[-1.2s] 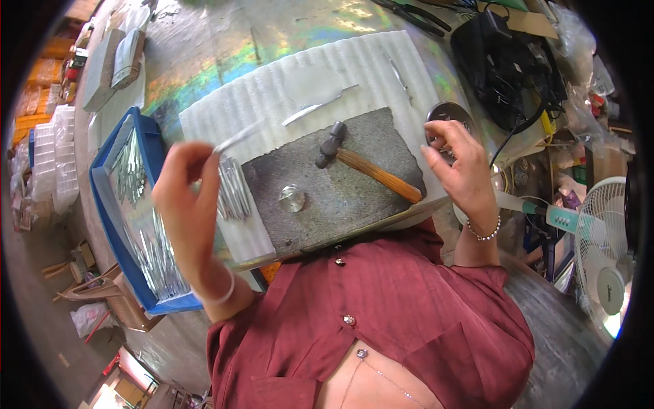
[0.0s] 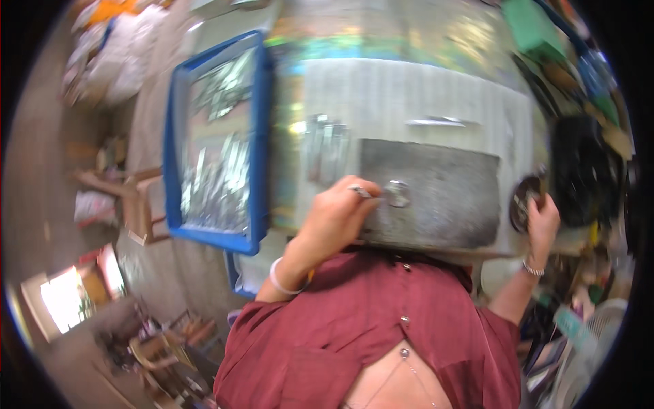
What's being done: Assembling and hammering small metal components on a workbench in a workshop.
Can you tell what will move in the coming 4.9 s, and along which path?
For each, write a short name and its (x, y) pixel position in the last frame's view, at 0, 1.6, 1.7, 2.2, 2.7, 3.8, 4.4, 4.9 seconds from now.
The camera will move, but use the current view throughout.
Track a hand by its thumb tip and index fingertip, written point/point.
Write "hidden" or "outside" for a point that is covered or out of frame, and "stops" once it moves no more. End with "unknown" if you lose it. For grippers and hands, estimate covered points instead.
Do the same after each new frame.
ball-peen hammer with wooden handle: (543, 190) (542, 187) (503, 189) (459, 196) (458, 208) (414, 182) (444, 186) (442, 189)
slim silver metal tool handle: (364, 192) (366, 177) (371, 180) (379, 191) (381, 194) (343, 175) (357, 188) (358, 188)
left hand: (371, 200)/(376, 194) (388, 200)/(395, 192) (391, 201)/(400, 195) (381, 196)/(395, 199) (382, 197)/(395, 201) (371, 192)/(372, 185) (386, 197)/(386, 196) (385, 196)/(386, 194)
right hand: (535, 201)/(538, 200) (515, 195)/(516, 191) (471, 202)/(472, 201) (414, 213)/(415, 211) (416, 217)/(420, 215) (409, 200)/(414, 175) (429, 209)/(431, 196) (428, 208)/(430, 199)

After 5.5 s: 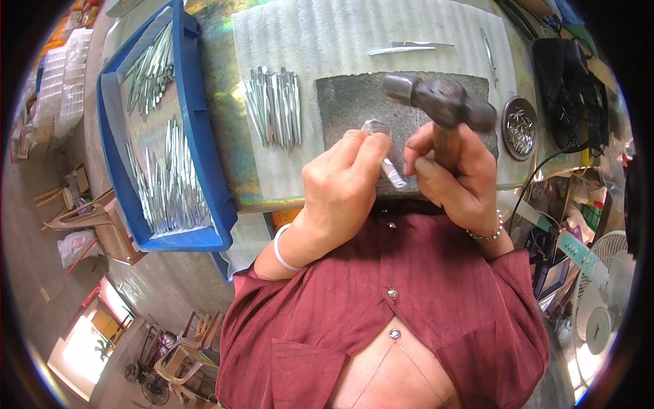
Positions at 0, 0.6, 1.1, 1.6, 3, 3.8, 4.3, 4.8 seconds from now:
ball-peen hammer with wooden handle: (445, 131) (319, 233) (426, 262) hidden (441, 129) (447, 135) stops
slim silver metal tool handle: (386, 167) (403, 162) (399, 154) (401, 157) (303, 130) (361, 164) (404, 182) (415, 198)
slim silver metal tool with screw: (488, 54) (488, 54) (488, 54) (488, 54) (488, 54) (527, 67) (432, 211) (432, 209)
left hand: (368, 158)/(381, 142) (384, 161)/(388, 146) (369, 150)/(385, 143) (377, 155)/(383, 149) (337, 142)/(345, 129) (363, 186)/(371, 159) (404, 198)/(411, 180) (412, 214)/(414, 199)
right hand: (418, 163)/(416, 144) (416, 203)/(417, 176) (479, 243)/(485, 196) (515, 359)/(526, 328) (459, 140)/(460, 105) (532, 59)/(527, 51) (434, 191)/(431, 180) (418, 208)/(428, 190)

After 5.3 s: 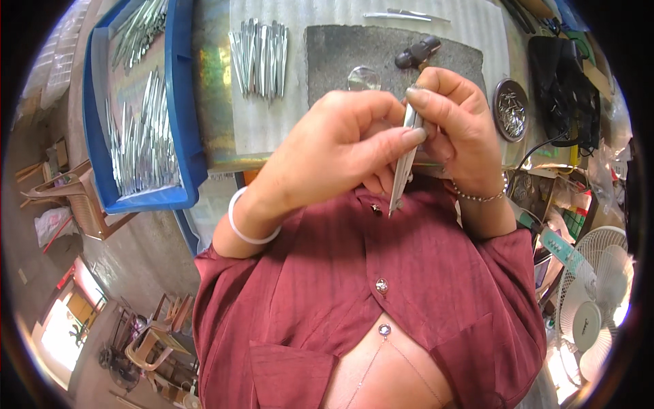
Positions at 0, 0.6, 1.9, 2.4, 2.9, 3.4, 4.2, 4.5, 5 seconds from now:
ball-peen hammer with wooden handle: (421, 61) (421, 61) (421, 61) (439, 76) (446, 84) (456, 71) (454, 74) (452, 73) (416, 70)
slim silver metal tool handle: (405, 158) (416, 158) (305, 114) (320, 79) (323, 79) (318, 76) (322, 77) (371, 111) (396, 108)
slim silver metal tool with screw: (412, 155) (424, 156) hidden (482, 29) stops
left hand: (416, 134)/(415, 138) (434, 134)/(420, 144) (332, 118)/(328, 110) (350, 90)/(354, 85) (353, 85)/(354, 85) (350, 85)/(352, 86) (354, 85)/(355, 88) (353, 106)/(370, 92) (372, 108)/(375, 98)
right hand: (418, 90)/(424, 109) (434, 93)/(434, 108) (481, 39)/(482, 27) (452, 116)/(447, 80) (448, 116)/(445, 82) (455, 111)/(441, 67) (455, 113)/(440, 69) (414, 126)/(413, 76) (431, 111)/(427, 72)

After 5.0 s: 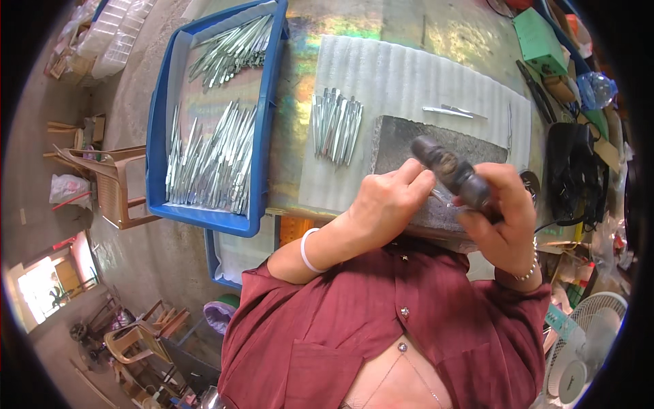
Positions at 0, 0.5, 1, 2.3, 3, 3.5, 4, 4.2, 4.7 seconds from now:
ball-peen hammer with wooden handle: (462, 184) (504, 221) (490, 235) (473, 167) stops
slim silver metal tool handle: (436, 193) (430, 188) (431, 190) (390, 164) (431, 187) (434, 212) (436, 218) (432, 222) (442, 216)
slim silver metal tool with screw: (510, 125) (510, 125) (510, 125) (516, 113) (433, 215) (456, 204) (457, 213) (451, 203) (448, 213)
left hand: (419, 190)/(423, 183) (405, 184)/(425, 178) (420, 187)/(421, 183) (407, 187)/(412, 166) (417, 204)/(425, 188) (428, 220)/(433, 206) (429, 228)/(433, 216) (429, 229)/(429, 219) (453, 201)/(445, 200)
right hand: (463, 205)/(466, 180) (495, 247)/(503, 209) (518, 307)/(532, 260) (517, 117)/(518, 104) (442, 208)/(442, 195) (446, 211)/(455, 198) (447, 218)/(457, 207) (443, 209)/(452, 206) (460, 163)/(457, 174)

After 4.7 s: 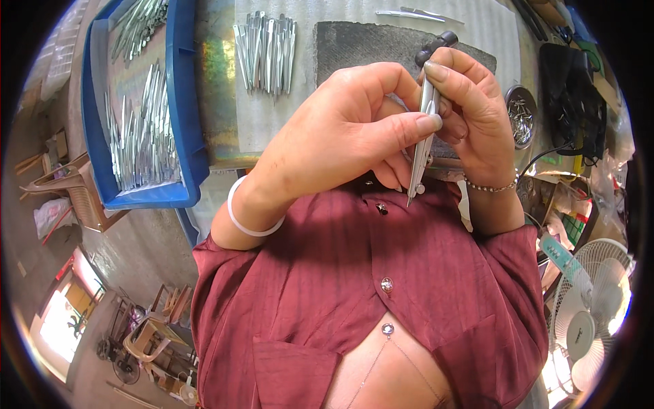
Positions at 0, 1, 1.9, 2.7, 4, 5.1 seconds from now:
slim silver metal tool handle: (421, 143) (446, 141) (466, 125) (420, 153) (361, 76) (394, 174)
slim silver metal tool with screw: (430, 138) (450, 139) (467, 126) (432, 150) hidden (490, 33)
left hand: (434, 120)/(423, 119) (468, 128)/(447, 123) (499, 114)/(471, 113) (453, 131)/(417, 131) (347, 58)/(341, 41) (397, 177)/(394, 169)
right hand: (437, 67)/(435, 84) (477, 84)/(465, 84) (500, 79)/(495, 89) (460, 82)/(452, 97) (492, 22)/(495, 10) (400, 140)/(403, 137)

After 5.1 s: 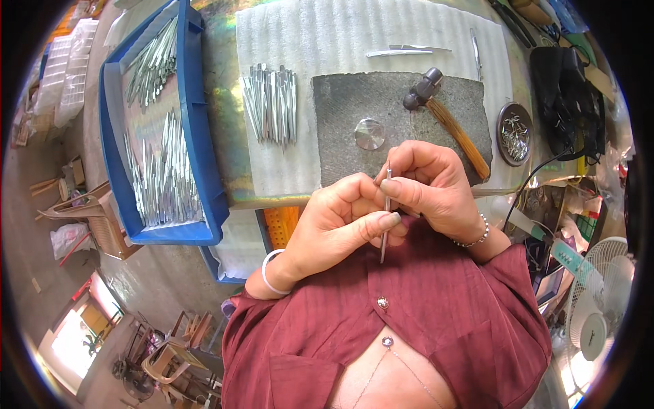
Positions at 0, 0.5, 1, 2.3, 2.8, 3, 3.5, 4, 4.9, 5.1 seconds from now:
slim silver metal tool handle: (386, 215) (395, 204) (394, 200) (393, 188) (381, 186) (375, 188) (359, 198) (354, 199) (270, 84) hidden
left hand: (390, 216)/(387, 209) (398, 207)/(391, 202) (406, 206)/(382, 198) (396, 192)/(396, 191) (385, 186)/(386, 185) (379, 188)/(381, 185) (364, 198)/(370, 190) (359, 200)/(362, 193) (281, 87)/(268, 89) (341, 137)/(340, 133)
right hand: (389, 185)/(392, 181) (394, 175)/(395, 172) (404, 165)/(392, 164) (392, 160)/(389, 155) (378, 152)/(380, 153) (370, 155)/(374, 155) (354, 159)/(356, 162) (347, 164)/(349, 164) (328, 248)/(323, 234) (301, 319)/(298, 305)

